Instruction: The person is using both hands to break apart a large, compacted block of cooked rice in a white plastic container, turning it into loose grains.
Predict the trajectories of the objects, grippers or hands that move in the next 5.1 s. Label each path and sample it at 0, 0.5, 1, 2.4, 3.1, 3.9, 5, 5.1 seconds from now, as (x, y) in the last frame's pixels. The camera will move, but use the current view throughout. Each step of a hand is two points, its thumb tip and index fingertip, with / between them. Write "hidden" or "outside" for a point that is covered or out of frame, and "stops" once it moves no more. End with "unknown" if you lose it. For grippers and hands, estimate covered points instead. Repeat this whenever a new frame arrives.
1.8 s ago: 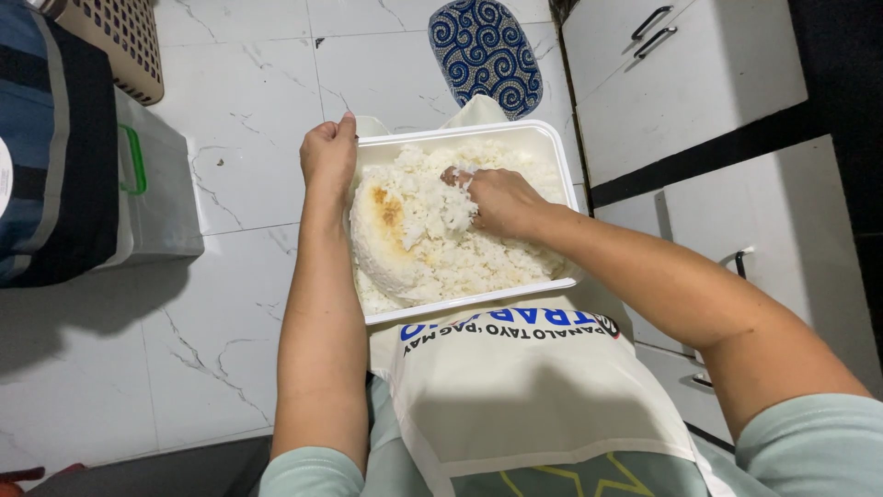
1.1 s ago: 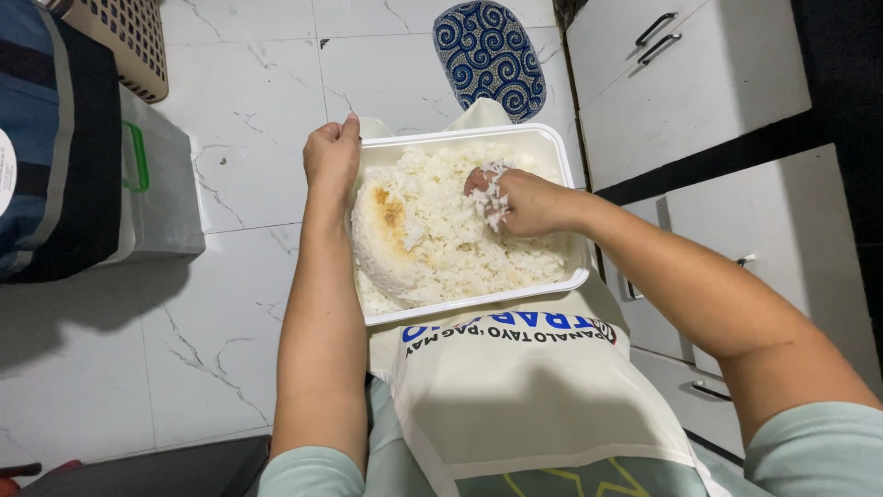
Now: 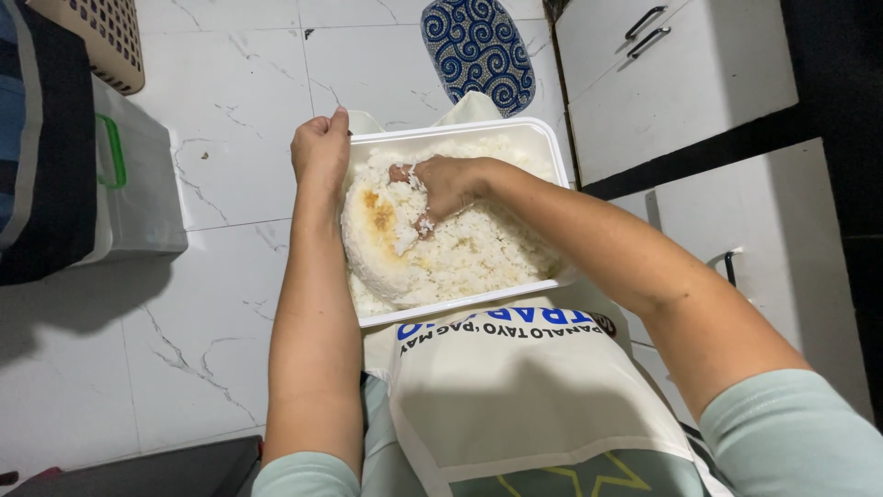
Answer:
right hand: (416, 241)/(419, 199) (438, 220)/(426, 195) (429, 219)/(433, 195) (465, 271)/(492, 237) (456, 242)/(457, 224) (460, 228)/(485, 210) (444, 222)/(380, 167) (439, 228)/(416, 208)

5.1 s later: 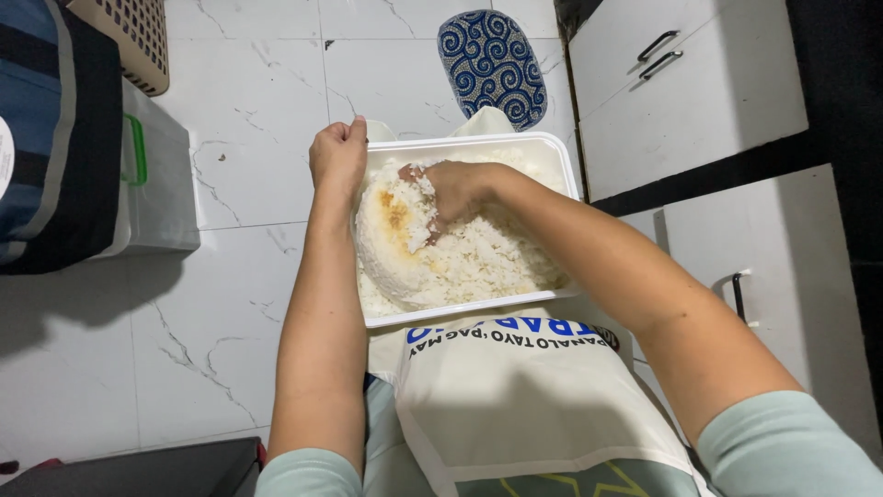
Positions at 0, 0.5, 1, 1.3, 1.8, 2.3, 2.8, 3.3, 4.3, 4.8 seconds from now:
white rectangular plastic container: (469, 228) (469, 228) (469, 229) (469, 229) (469, 228) (470, 228) (468, 231) (468, 229) (488, 228) (489, 230)
left hand: (358, 123)/(364, 148) (356, 123)/(362, 148) (356, 125)/(360, 150) (357, 126)/(359, 150) (359, 126)/(361, 151) (359, 127)/(362, 152) (360, 128)/(363, 153) (361, 126)/(363, 151) (383, 130)/(382, 151) (383, 134)/(383, 157)
right hand: (451, 233)/(428, 213) (442, 243)/(436, 222) (450, 223)/(458, 203) (457, 220)/(466, 199) (455, 210)/(468, 205) (455, 217)/(457, 210) (481, 244)/(451, 229) (454, 233)/(449, 218) (446, 222)/(454, 214) (471, 228)/(463, 211)

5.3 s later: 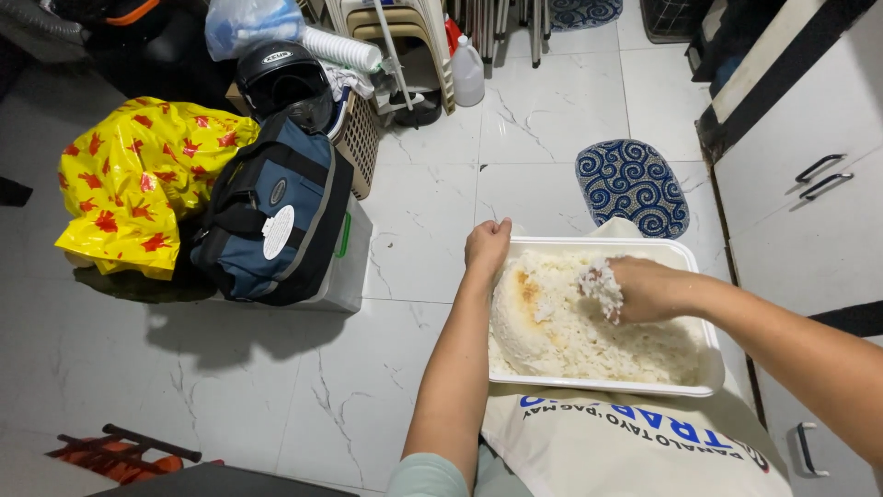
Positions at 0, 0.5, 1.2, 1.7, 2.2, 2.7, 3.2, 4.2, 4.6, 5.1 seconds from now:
right hand: (611, 315)/(598, 302) (601, 354)/(585, 321) (590, 321)/(585, 312) (598, 314)/(598, 306) (587, 304)/(571, 280) (559, 339)/(582, 313) (565, 330)/(554, 306) (568, 326)/(564, 312) (563, 323)/(570, 311) (566, 338)/(556, 320)

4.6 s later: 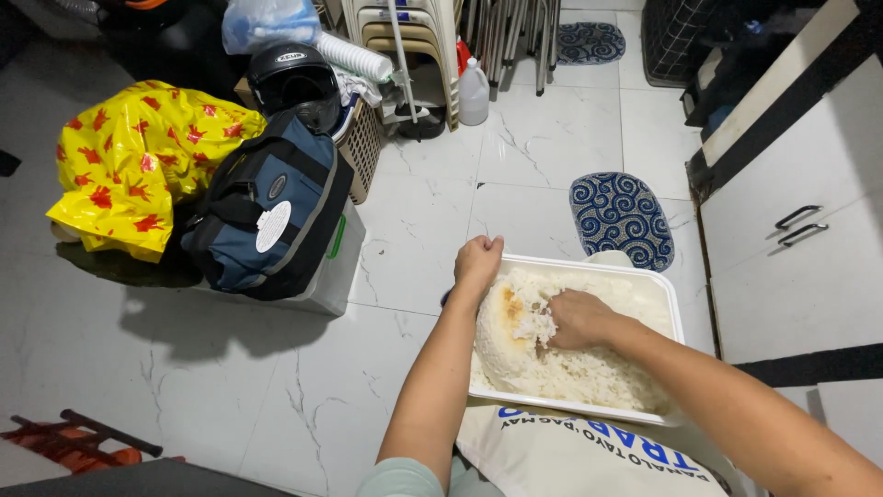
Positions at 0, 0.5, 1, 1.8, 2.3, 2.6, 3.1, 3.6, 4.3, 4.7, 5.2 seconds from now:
right hand: (552, 340)/(560, 329) (554, 355)/(546, 337) (545, 348)/(548, 329) (544, 338)/(549, 328) (548, 325)/(553, 314) (548, 323)/(557, 310) (551, 322)/(564, 313) (589, 332)/(584, 286) (580, 344)/(579, 318) (596, 350)/(638, 346) (591, 360)/(590, 341)

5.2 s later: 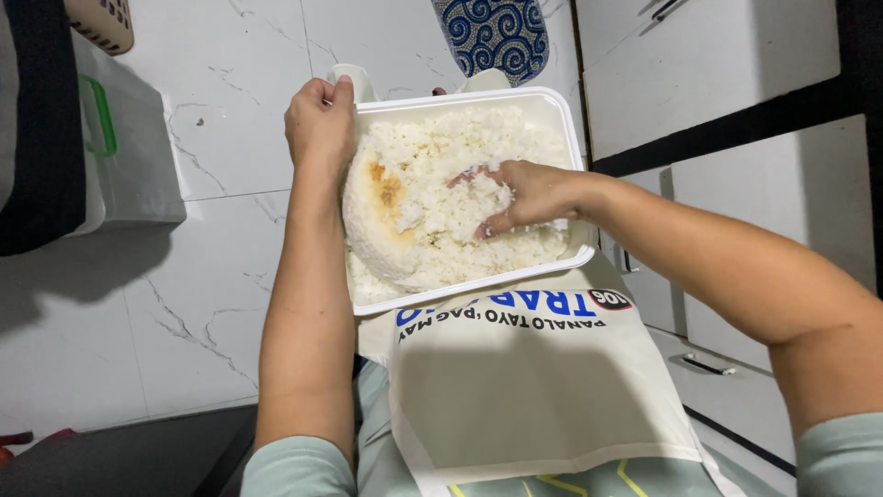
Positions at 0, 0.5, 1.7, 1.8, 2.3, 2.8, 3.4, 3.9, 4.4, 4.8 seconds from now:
right hand: (494, 237)/(491, 211) (453, 238)/(446, 198) (482, 201)/(495, 202) (481, 207)/(481, 176) (525, 229)/(529, 199) (459, 194)/(500, 199) (483, 190)/(498, 121) (474, 196)/(467, 148) (463, 203)/(454, 188) (446, 201)/(443, 180)

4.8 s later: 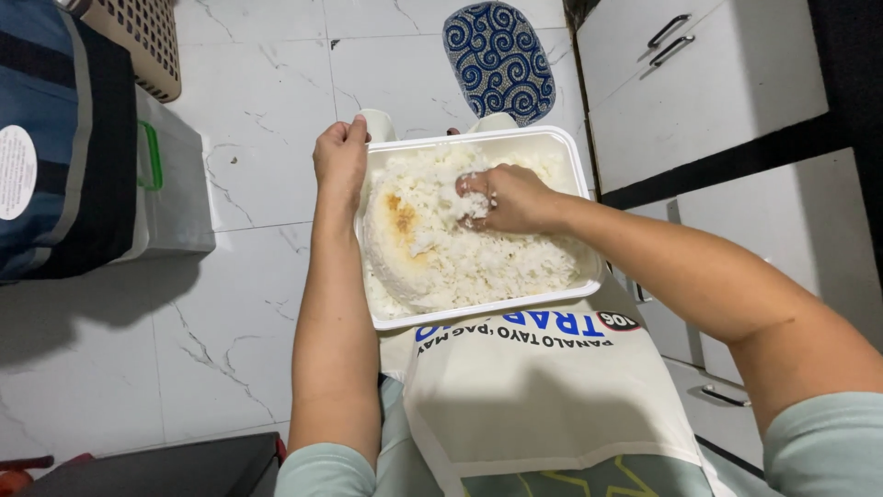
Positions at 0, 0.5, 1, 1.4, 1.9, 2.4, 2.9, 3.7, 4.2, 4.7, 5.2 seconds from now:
white rectangular plastic container: (477, 225) (479, 224) (481, 225) (484, 228) (499, 233) (494, 231) (497, 229) (492, 235) stops
left hand: (358, 122)/(366, 142) (360, 122)/(367, 142) (365, 124)/(373, 146) (367, 128)/(373, 148) (383, 136)/(387, 156) (386, 140)/(389, 161) (387, 141)/(390, 160) (384, 146)/(387, 165) stops
right hand: (462, 226)/(460, 207) (483, 196)/(489, 197) (528, 219)/(497, 211) (511, 266)/(506, 248) (522, 268)/(506, 260) (504, 255)/(493, 257) (500, 262)/(491, 253) (488, 263)/(477, 245) (471, 263)/(474, 239) (477, 259)/(482, 240) (487, 258)/(489, 248)

